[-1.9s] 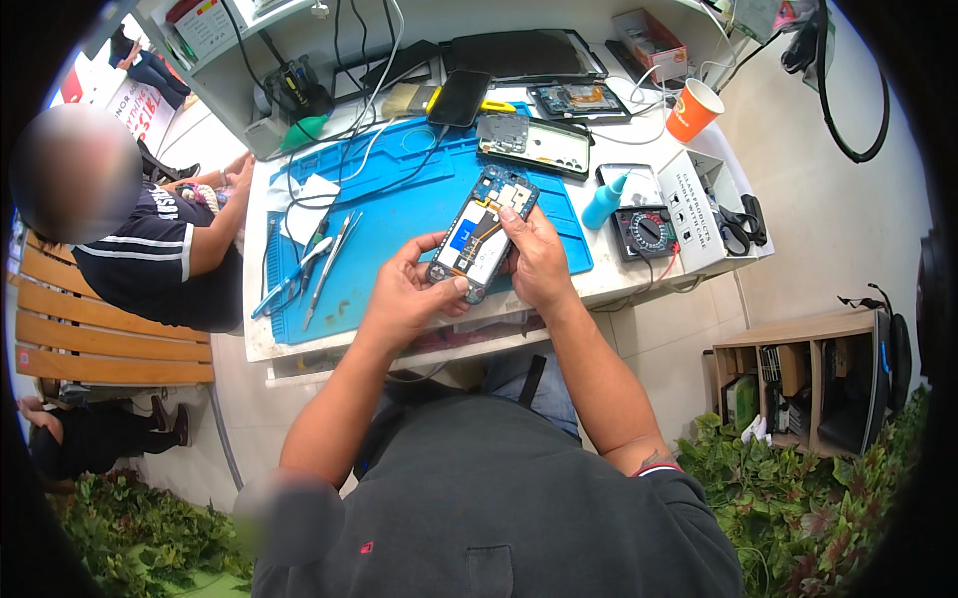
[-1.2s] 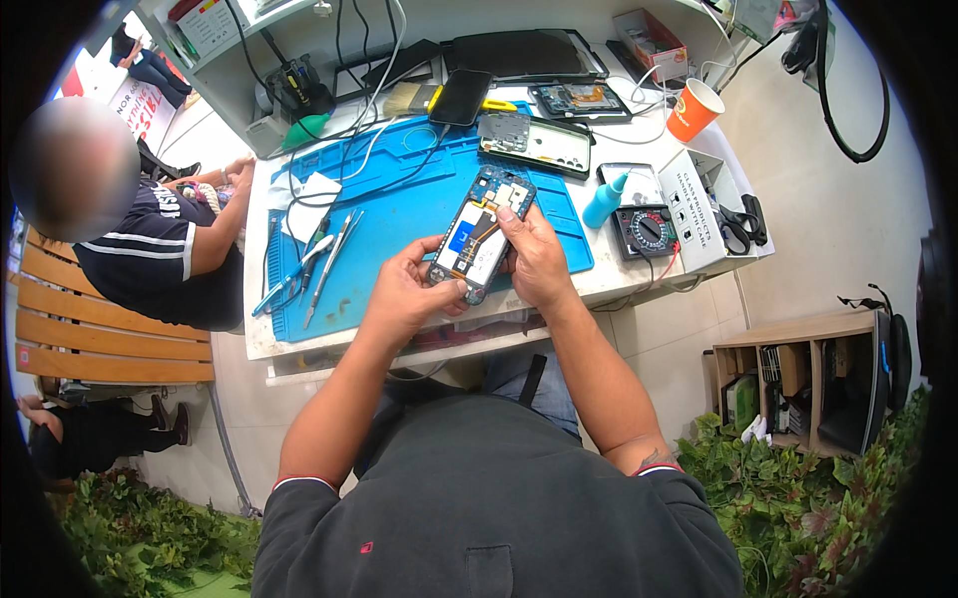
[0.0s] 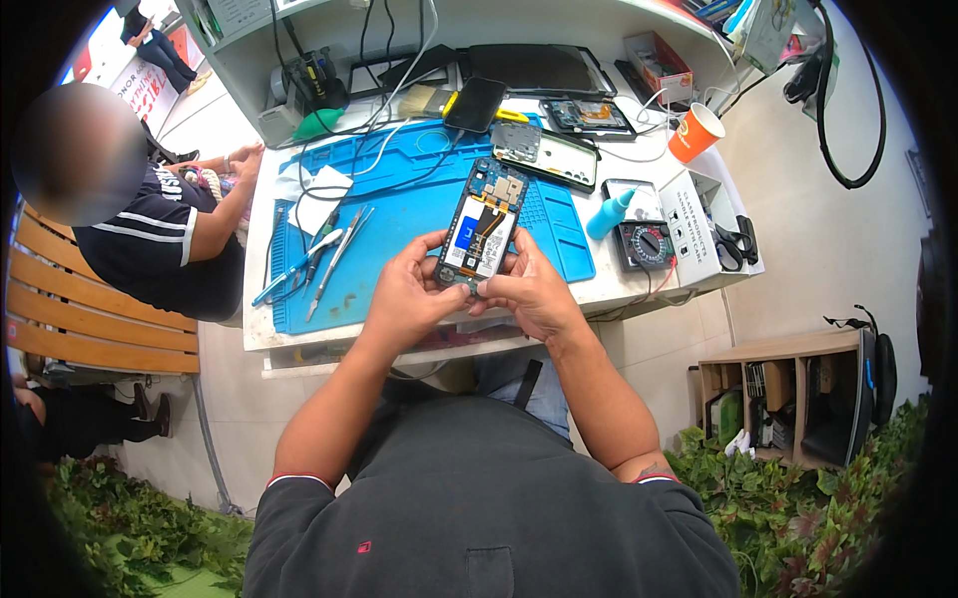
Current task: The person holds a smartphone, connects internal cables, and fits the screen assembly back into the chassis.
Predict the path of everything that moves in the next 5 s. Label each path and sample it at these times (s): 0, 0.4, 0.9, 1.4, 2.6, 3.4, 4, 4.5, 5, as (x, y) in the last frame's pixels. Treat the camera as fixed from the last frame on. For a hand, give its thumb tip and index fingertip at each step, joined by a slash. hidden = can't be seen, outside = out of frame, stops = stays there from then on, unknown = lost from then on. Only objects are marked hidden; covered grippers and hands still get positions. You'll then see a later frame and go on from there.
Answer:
opened black smartphone: (482, 224) (479, 219) (479, 223) (481, 228) (523, 241) (521, 203) stops
black charging cable: (269, 242) (269, 242) (269, 242) (269, 242) (269, 242) (312, 199) (320, 141) (350, 112) (285, 244)
left hand: (469, 287)/(454, 236) (469, 281)/(452, 236) (468, 282)/(455, 234) (468, 289)/(457, 234) (319, 259)/(311, 227) (314, 227)/(315, 211) (331, 167)/(328, 166) (344, 151)/(349, 130) (273, 215)/(258, 222)
right hand: (482, 285)/(485, 229) (475, 282)/(484, 224) (477, 281)/(483, 225) (478, 284)/(485, 229) (496, 291)/(494, 278) (494, 249)/(490, 238) (495, 247)/(494, 240) stops

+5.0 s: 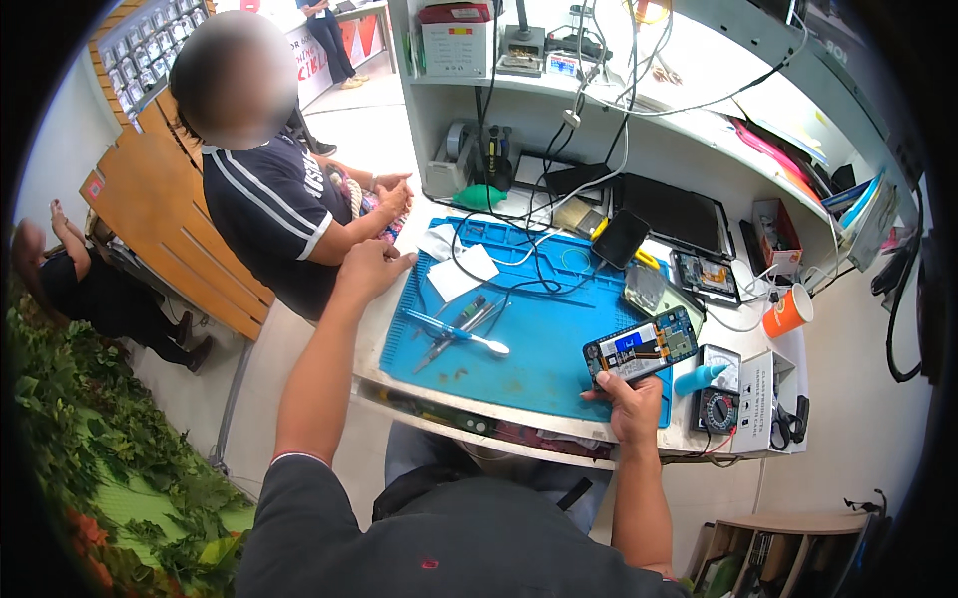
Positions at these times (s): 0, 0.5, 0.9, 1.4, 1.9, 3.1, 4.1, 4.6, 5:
opened black smartphone: (641, 347) (639, 347) (618, 355) (566, 354) (579, 359) (593, 357) (602, 356) stops
black charging cable: (425, 299) (411, 307) (396, 339) (436, 341) (490, 378) (445, 366) (507, 362) stops
blue and white toothbrush: (457, 332) (457, 332) (457, 332) (457, 332) (492, 460) (445, 351) stops
left hand: (414, 261)/(395, 259) (409, 259)/(407, 253) (370, 300)/(374, 309) (393, 299)/(401, 303) (486, 411)/(499, 408) (408, 245)/(443, 229) (535, 380)/(532, 368) stops
right hand: (604, 374)/(607, 365) (604, 374)/(605, 365) (582, 383)/(582, 369) (526, 383)/(528, 372) (535, 385)/(538, 373) (553, 383)/(554, 370) (571, 377)/(569, 362) stops

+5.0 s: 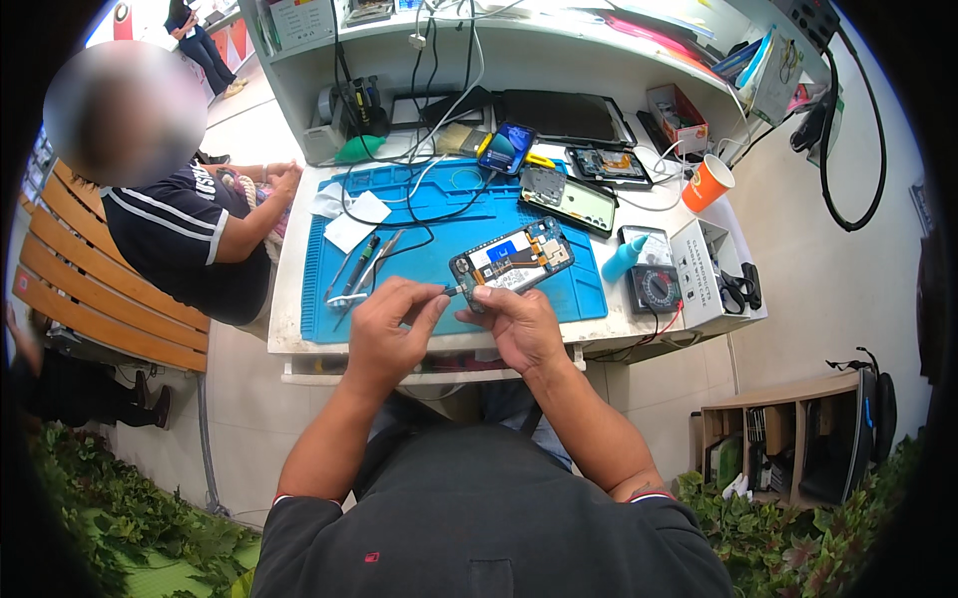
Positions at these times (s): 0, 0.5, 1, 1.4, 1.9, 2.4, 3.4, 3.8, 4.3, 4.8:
opened black smartphone: (512, 260) (512, 261) (510, 263) (509, 264) (511, 265) (506, 257) (500, 236) (499, 236) (499, 241) (495, 245)
black charging cable: (380, 263) (381, 264) (381, 266) (380, 267) (379, 266) (393, 274) (357, 307) (354, 309) (350, 311) (354, 302)
left hand: (441, 301)/(437, 291) (442, 303)/(439, 293) (442, 306)/(437, 296) (441, 305)/(435, 297) (444, 306)/(439, 298) (471, 339)/(467, 297) (453, 302)/(460, 277) (454, 294)/(459, 278) (442, 293)/(452, 284) (437, 293)/(441, 291)
right hand: (485, 289)/(479, 276) (485, 292)/(479, 279) (484, 293)/(478, 280) (483, 294)/(476, 279) (477, 297)/(475, 283) (467, 301)/(462, 292) (458, 284)/(454, 268) (458, 290)/(459, 266) (488, 291)/(462, 259) (505, 276)/(501, 219)

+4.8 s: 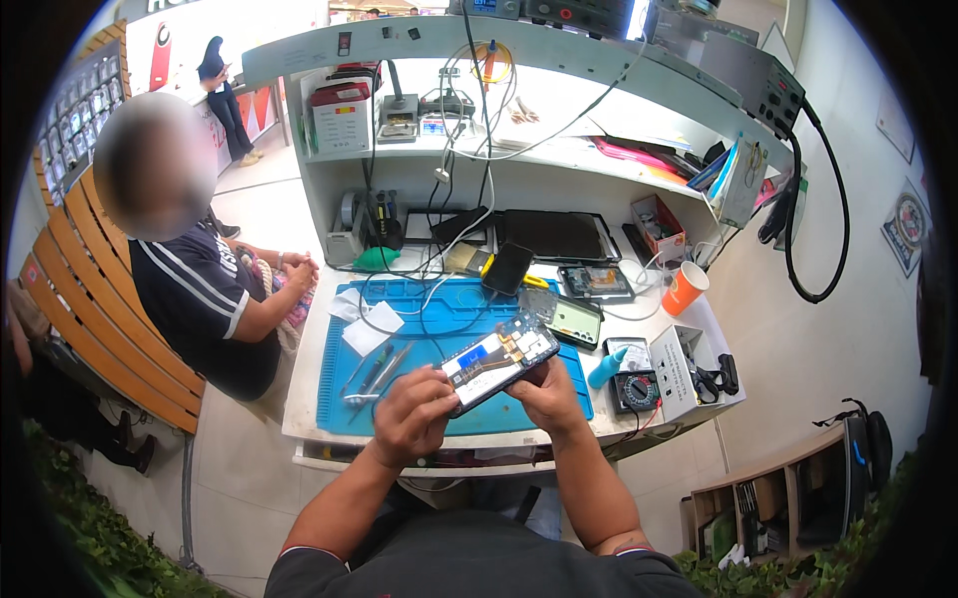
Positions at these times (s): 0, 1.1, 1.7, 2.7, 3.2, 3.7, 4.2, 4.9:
opened black smartphone: (498, 360) (501, 381) (484, 374) (462, 355) (456, 343) (455, 353) stops
black charging cable: (377, 401) (420, 370) (443, 364) (403, 449) (404, 437) stops
left hand: (448, 399)/(454, 398) (442, 407)/(450, 408) (441, 399)/(433, 388) (425, 384)/(420, 375) (426, 392)/(418, 379) (421, 399)/(414, 386) stops
right hand: (506, 387)/(504, 338) (524, 381)/(530, 362) (512, 384)/(517, 367) (499, 326)/(479, 324) (488, 308)/(465, 308) (496, 318)/(466, 317) stops

